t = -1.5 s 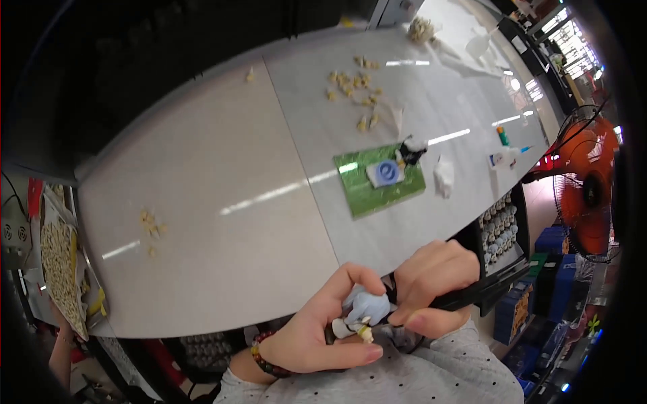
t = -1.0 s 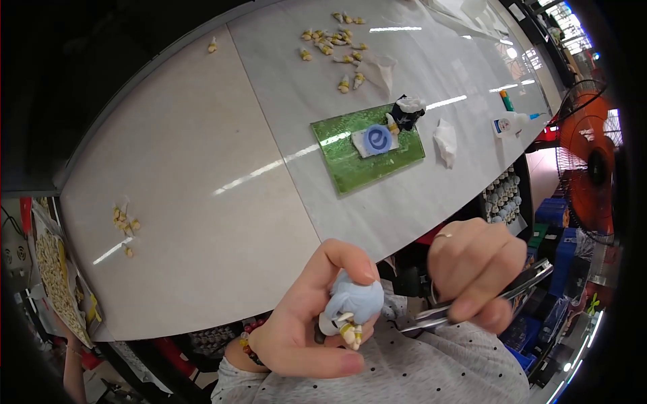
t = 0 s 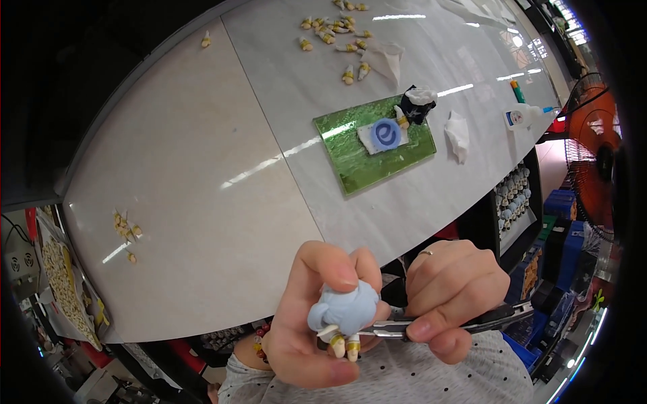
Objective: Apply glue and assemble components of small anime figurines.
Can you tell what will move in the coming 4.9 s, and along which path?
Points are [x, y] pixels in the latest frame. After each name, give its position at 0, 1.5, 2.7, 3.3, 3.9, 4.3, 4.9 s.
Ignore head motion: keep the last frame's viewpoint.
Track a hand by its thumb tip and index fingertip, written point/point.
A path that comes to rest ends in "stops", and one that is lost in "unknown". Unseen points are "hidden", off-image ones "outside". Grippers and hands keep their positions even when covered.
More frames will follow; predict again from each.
blue-haired anime figurine: [344, 315] [343, 293] [420, 310] [399, 307] [436, 270] [476, 126] [454, 143]
black utility knife: [453, 324] [458, 324] [523, 171] [481, 124] stops
left hand: [350, 383]/[334, 271] [336, 365]/[342, 238] [422, 357]/[444, 277] [400, 361]/[409, 268] [419, 355]/[408, 244] [367, 394]/[375, 377] [78, 151]/[103, 117]
right hand: [431, 343]/[419, 326] [443, 342]/[430, 322] [518, 139]/[518, 125] [506, 217]/[508, 188] [441, 293]/[428, 228] [478, 140]/[469, 119] [461, 148]/[458, 129]

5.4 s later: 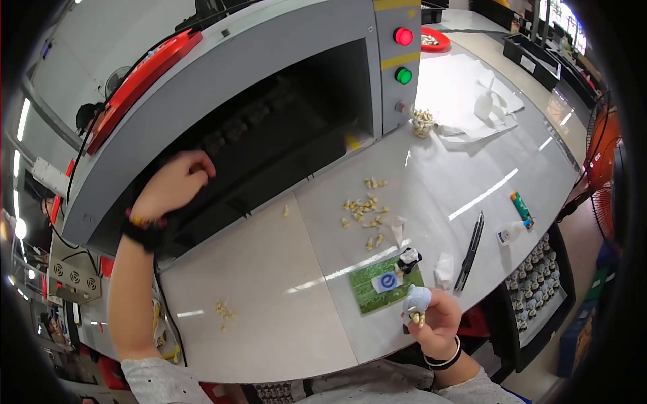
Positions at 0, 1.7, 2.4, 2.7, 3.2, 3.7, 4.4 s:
blue-haired anime figurine: hidden hidden [360, 383] [346, 365] [295, 357] [316, 373] [328, 355]
glue bottle with blue nozzle: [511, 232] [511, 232] [446, 343] [401, 357] [404, 340] [402, 339] [397, 370]
right hand: [408, 322]/[414, 307] [528, 339]/[530, 335] [449, 352]/[438, 331] [404, 376]/[386, 356] [407, 353]/[396, 332] [426, 343]/[410, 306] [401, 403]/[391, 358]

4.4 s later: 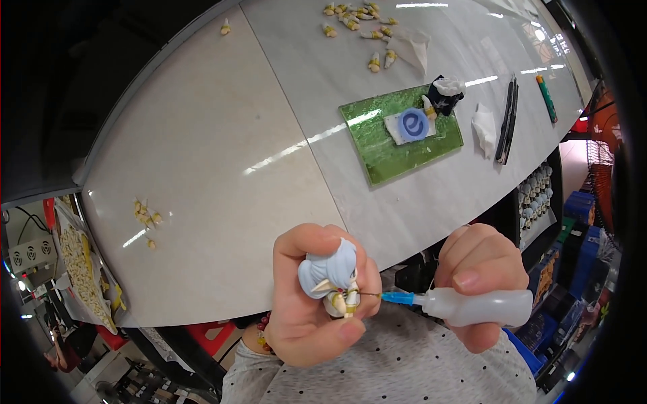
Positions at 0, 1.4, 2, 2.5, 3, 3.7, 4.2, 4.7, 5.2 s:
blue-haired anime figurine: [333, 280] [337, 306] [357, 311] [373, 313] [390, 311] [390, 309] [387, 313] [389, 315] [389, 299]
black utility knife: [508, 120] [508, 120] [501, 282] [481, 296] [494, 302] [497, 302] [499, 299] [492, 303] [492, 285]
glue bottle with blue nozzle: [475, 306] [552, 108] stops
left hand: [359, 328]/[323, 230] [357, 362]/[326, 275] [388, 358]/[368, 283] [396, 352]/[395, 276] [402, 353]/[417, 286] [402, 353]/[417, 284] [399, 359]/[411, 284] [395, 364]/[417, 290] [395, 346]/[423, 270]
right hand: [476, 365]/[459, 280] [512, 114]/[511, 92] [534, 328]/[505, 287] [436, 316]/[450, 309] [449, 324]/[452, 317] [446, 326]/[449, 316] [488, 316]/[474, 312] [450, 316]/[462, 316] [458, 304]/[462, 301]

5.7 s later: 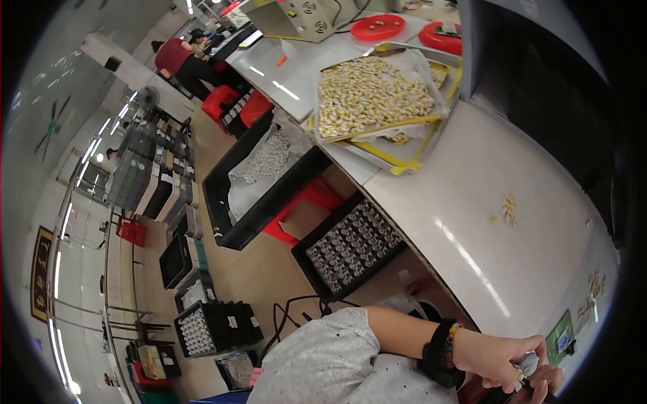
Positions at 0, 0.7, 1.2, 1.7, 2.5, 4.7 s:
blue-haired anime figurine: [523, 368] [529, 362] [519, 371] [523, 365] [547, 350] hidden
left hand: [504, 388]/[536, 363] [519, 386]/[547, 358] [502, 394]/[532, 372] [506, 388]/[535, 361] [528, 380]/[558, 342] [527, 350]/[565, 322]
right hand: [548, 382]/[535, 390] [550, 371]/[553, 366] [532, 390]/[523, 392] unknown

